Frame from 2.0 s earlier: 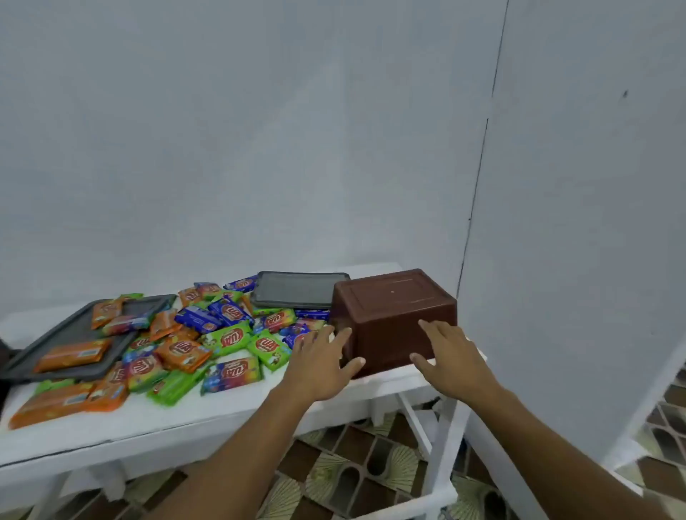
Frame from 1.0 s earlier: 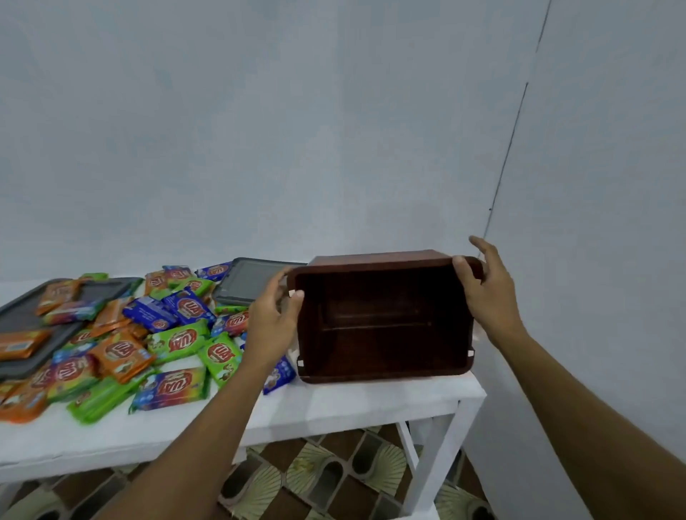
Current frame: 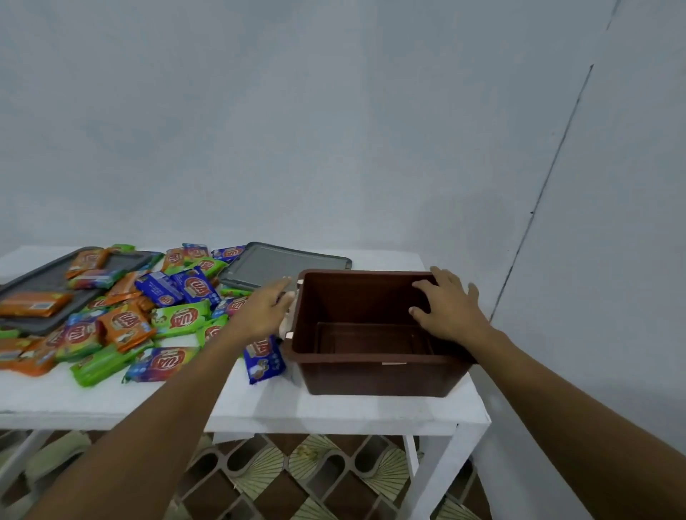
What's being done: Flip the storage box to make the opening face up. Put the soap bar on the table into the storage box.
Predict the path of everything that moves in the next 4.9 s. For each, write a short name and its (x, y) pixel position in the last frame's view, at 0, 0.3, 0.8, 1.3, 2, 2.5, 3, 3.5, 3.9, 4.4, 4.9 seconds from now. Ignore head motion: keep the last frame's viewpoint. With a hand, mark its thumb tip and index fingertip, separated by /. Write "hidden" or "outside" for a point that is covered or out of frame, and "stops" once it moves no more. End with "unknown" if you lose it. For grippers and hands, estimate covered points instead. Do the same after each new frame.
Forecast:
rainbow-wrapped soap bar: (161, 363) (161, 363) (167, 363) (158, 325) (278, 258) (339, 318) (354, 336) (347, 336) (339, 340) stops
blue-wrapped soap bar: (263, 357) (263, 357) (247, 352) (230, 318) (354, 267) (396, 322) (392, 332) stops
left hand: (293, 291)/(293, 276) (214, 339)/(227, 315) (178, 385)/(205, 330) (176, 336)/(178, 296) (267, 241)/(259, 228) (334, 300)/(337, 290) (347, 354)/(356, 321) (332, 343)/(340, 317) (322, 331)/(320, 319) (180, 330)/(189, 297) (179, 324)/(185, 295)
right hand: (409, 307)/(413, 281) (323, 304)/(321, 288) (238, 344)/(242, 320) (233, 342)/(246, 314) (355, 293)/(355, 248) (409, 338)/(390, 306) (397, 347)/(389, 315) (393, 345)/(396, 315) (372, 329)/(371, 311) (232, 306)/(232, 298) (197, 359)/(220, 308)

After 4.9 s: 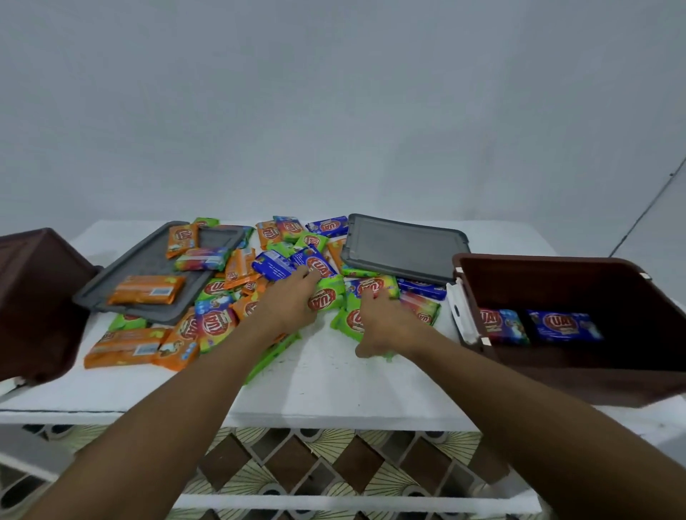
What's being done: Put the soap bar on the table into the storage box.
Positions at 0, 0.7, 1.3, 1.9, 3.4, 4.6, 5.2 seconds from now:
green-wrapped soap bar: (324, 295) (454, 226) (515, 355) (522, 366) stops
green-wrapped soap bar: (356, 322) (525, 254) (595, 360) (592, 370) stops
rainbow-wrapped soap bar: (373, 286) (373, 286) (373, 286) (373, 286) hidden (315, 285) (348, 260)
rainbow-wrapped soap bar: (418, 308) (418, 308) (418, 308) (418, 308) hidden (393, 307) (439, 258)
left hand: (320, 311)/(319, 278) (443, 221)/(443, 202) (510, 343)/(512, 341) (520, 364)/(522, 356) (473, 295)/(469, 271) (330, 280)/(315, 258) (340, 247)/(330, 232)
right hand: (358, 352)/(364, 293) (520, 284)/(511, 231) (606, 364)/(569, 345) (594, 361)/(579, 359) (535, 303)/(513, 276) (397, 313)/(388, 291) (447, 252)/(427, 245)

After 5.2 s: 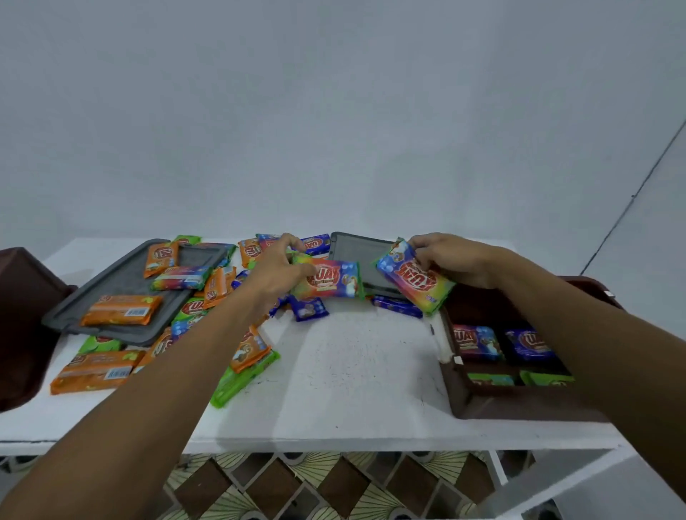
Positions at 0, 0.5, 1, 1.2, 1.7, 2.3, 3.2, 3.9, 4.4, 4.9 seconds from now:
rainbow-wrapped soap bar: (327, 279) (482, 285) (484, 340) (488, 342) (486, 338) (478, 334) stops
rainbow-wrapped soap bar: (415, 277) (552, 306) (544, 342) (536, 343) (532, 338) stops
blue-wrapped soap bar: (252, 289) (252, 289) (252, 289) (252, 289) (252, 289) (252, 289) (271, 297) (278, 263) (401, 238) (513, 354)
blue-wrapped soap bar: (308, 307) (308, 307) (308, 307) (308, 307) (308, 307) (308, 307) (300, 289) (342, 283) (487, 270) (564, 365)
left hand: (318, 266)/(309, 252) (471, 270)/(464, 265) (478, 316)/(476, 304) (495, 360)/(491, 317) (479, 352)/(485, 312) (483, 330)/(465, 319) (259, 301)/(274, 272) (267, 250)/(270, 261) (414, 226)/(399, 216) (506, 343)/(517, 329)
right hand: (422, 271)/(403, 264) (554, 291)/(544, 281) (556, 324)/(551, 312) (557, 361)/(532, 326) (537, 351)/(529, 317) (528, 318)/(533, 314) (283, 312)/(314, 279) (333, 310)/(337, 278) (486, 263)/(483, 260) (582, 364)/(557, 355)

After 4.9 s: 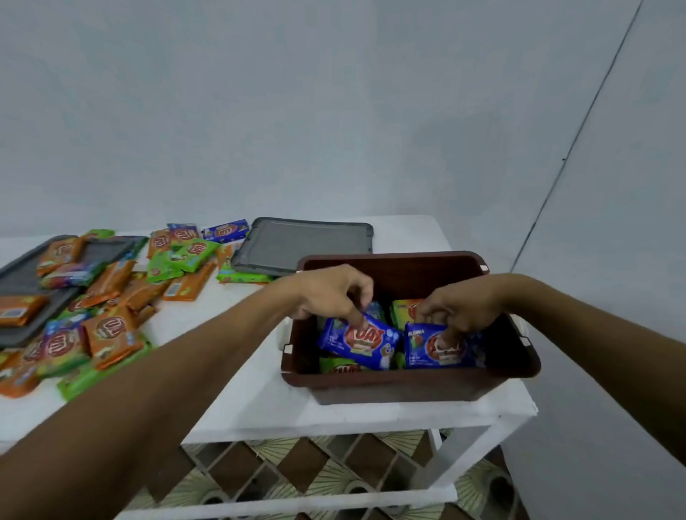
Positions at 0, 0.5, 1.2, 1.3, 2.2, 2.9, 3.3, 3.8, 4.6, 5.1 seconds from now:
blue-wrapped soap bar: (359, 340) (367, 364) (351, 364) stops
blue-wrapped soap bar: (441, 345) (428, 361) (440, 365) stops
orange-wrapped soap bar: (110, 280) (110, 280) (110, 280) (110, 280) (103, 281) (105, 261) (168, 251) (318, 258) (359, 317) (361, 316)
orange-wrapped soap bar: (113, 336) (113, 336) (113, 336) (113, 336) (108, 332) (172, 312) (216, 282) (417, 292) (416, 312) (414, 312)
left hand: (358, 328)/(367, 313) (361, 366)/(364, 350) (312, 300)/(313, 287) (287, 295)/(293, 275) (88, 309)/(93, 283) (67, 254)/(67, 236) (139, 251)/(153, 239) (307, 248)/(318, 247) (359, 327)/(369, 291) (349, 330)/(365, 288)
right hand: (438, 345)/(421, 336) (433, 363)/(408, 348) (362, 307)/(354, 300) (340, 292)/(333, 287) (81, 360)/(117, 306) (143, 341)/(172, 286) (189, 274)/(191, 257) (397, 287)/(392, 275) (418, 330)/(413, 287) (416, 328)/(417, 291)

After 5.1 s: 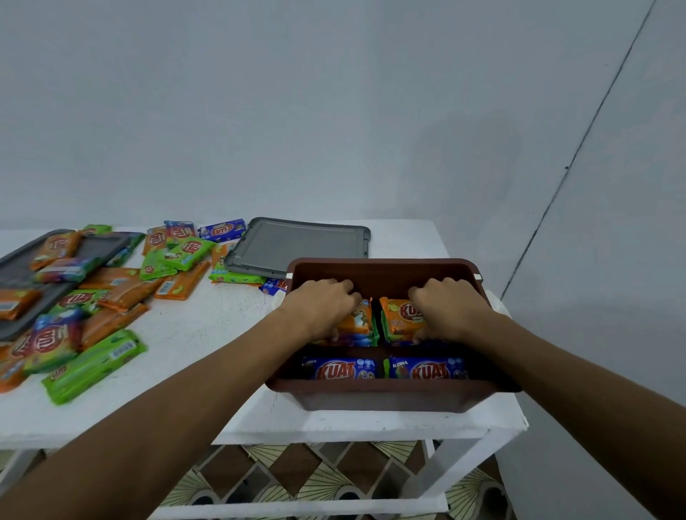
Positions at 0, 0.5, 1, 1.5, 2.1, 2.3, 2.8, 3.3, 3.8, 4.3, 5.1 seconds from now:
grey plastic lid: (299, 244) (299, 244) (292, 246) (371, 242) stops
green-wrapped soap bar: (237, 276) (237, 276) (237, 276) (247, 268) (228, 245) (217, 241) (271, 215) (342, 358) (336, 367) stops
green-wrapped soap bar: hidden hidden (205, 211) (205, 211) (224, 216) (221, 210) (327, 179) (423, 359) (424, 368) (431, 370) (431, 370)
left hand: (338, 335)/(357, 293) (302, 252)/(298, 250) (237, 254)/(247, 246) (253, 271)/(261, 246) (236, 252)/(234, 229) (220, 239)/(213, 223) (264, 216)/(265, 202) (351, 346)/(363, 341) (342, 368)/(350, 355) (297, 261)/(301, 260) (231, 283)/(234, 246)
right hand: (407, 336)/(410, 298) (369, 275)/(377, 280) (282, 233)/(277, 239) (334, 253)/(316, 254) (264, 249)/(280, 238) (264, 231)/(275, 227) (359, 162)/(353, 172) (407, 359)/(396, 339) (414, 356)/(401, 353) (351, 283)/(340, 283) (256, 271)/(265, 245)

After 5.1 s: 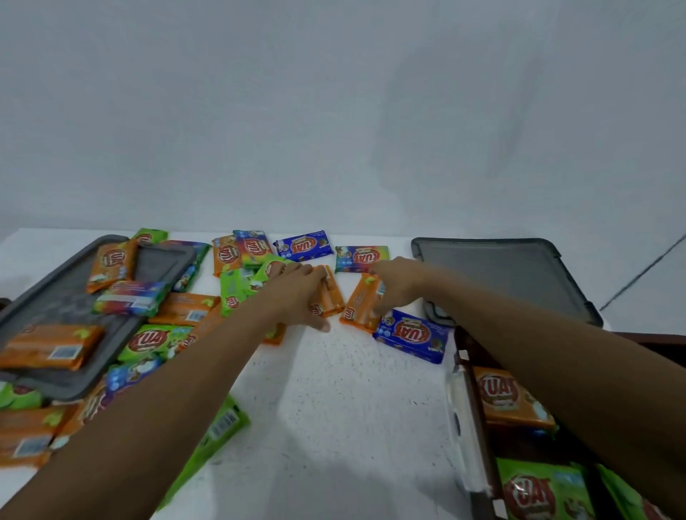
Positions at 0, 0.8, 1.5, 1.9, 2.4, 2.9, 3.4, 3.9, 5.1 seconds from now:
orange-wrapped soap bar: (326, 293) (345, 260) (566, 359) (560, 407) (563, 433) (526, 396) (511, 389) stops
orange-wrapped soap bar: (364, 301) (427, 254) (642, 398) (606, 399) (603, 398) (592, 392) (582, 397) stops
blue-wrapped soap bar: (303, 246) (303, 246) (303, 246) (303, 246) (303, 246) (303, 246) (303, 246) (303, 246) (314, 227)
blue-wrapped soap bar: (412, 335) (412, 335) (412, 335) (412, 335) (412, 335) (412, 335) (412, 335) (412, 335) (406, 263)
left hand: (332, 324)/(328, 272) (319, 240)/(333, 223) (533, 331)/(544, 316) (544, 377)/(543, 358) (559, 440)/(553, 405) (526, 426)/(526, 357) (523, 400)/(503, 376) (334, 306)/(328, 290) (320, 218)/(307, 200)
right hand: (368, 314)/(367, 274) (441, 264)/(439, 239) (680, 445)/outside (664, 432)/(661, 423) (639, 430)/(649, 412) (636, 442)/(622, 382) (621, 420)/(625, 403) (422, 313)/(415, 295) (407, 258)/(411, 249)

